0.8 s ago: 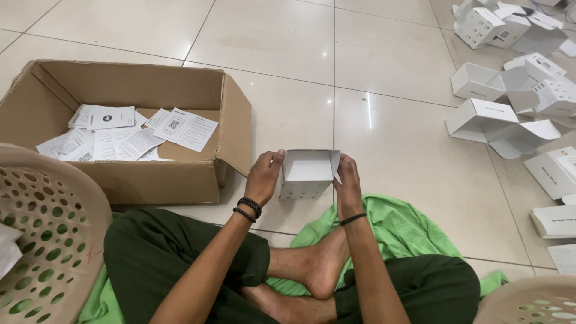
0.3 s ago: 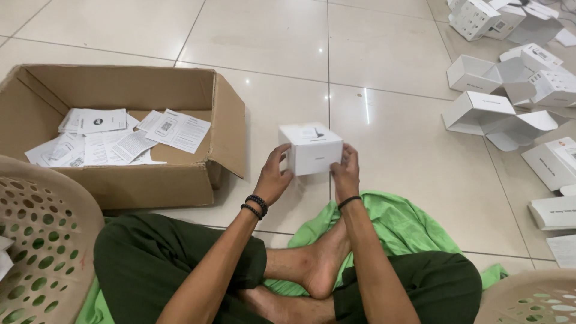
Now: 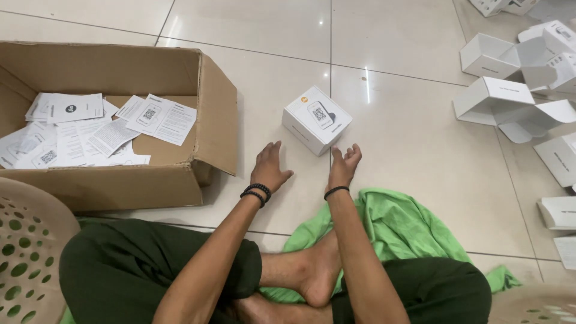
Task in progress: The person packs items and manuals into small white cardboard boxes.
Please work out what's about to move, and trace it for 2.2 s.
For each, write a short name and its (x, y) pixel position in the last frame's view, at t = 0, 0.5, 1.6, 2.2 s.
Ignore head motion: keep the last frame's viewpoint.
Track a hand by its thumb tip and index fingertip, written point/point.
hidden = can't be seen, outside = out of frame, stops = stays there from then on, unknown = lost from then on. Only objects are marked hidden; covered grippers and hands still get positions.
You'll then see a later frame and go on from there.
small white printed product box: (317, 120) (271, 56) hidden hidden
open white box with lid flap: (500, 105) (500, 105) (500, 105) (474, 104)
left hand: (291, 175)/(278, 142) (289, 187)/(278, 150) (387, 184)/(381, 162) (392, 194)/(392, 159)
right hand: (336, 147)/(356, 143) (279, 116)/(283, 111) (442, 149)/(446, 144) (435, 114)/(444, 109)

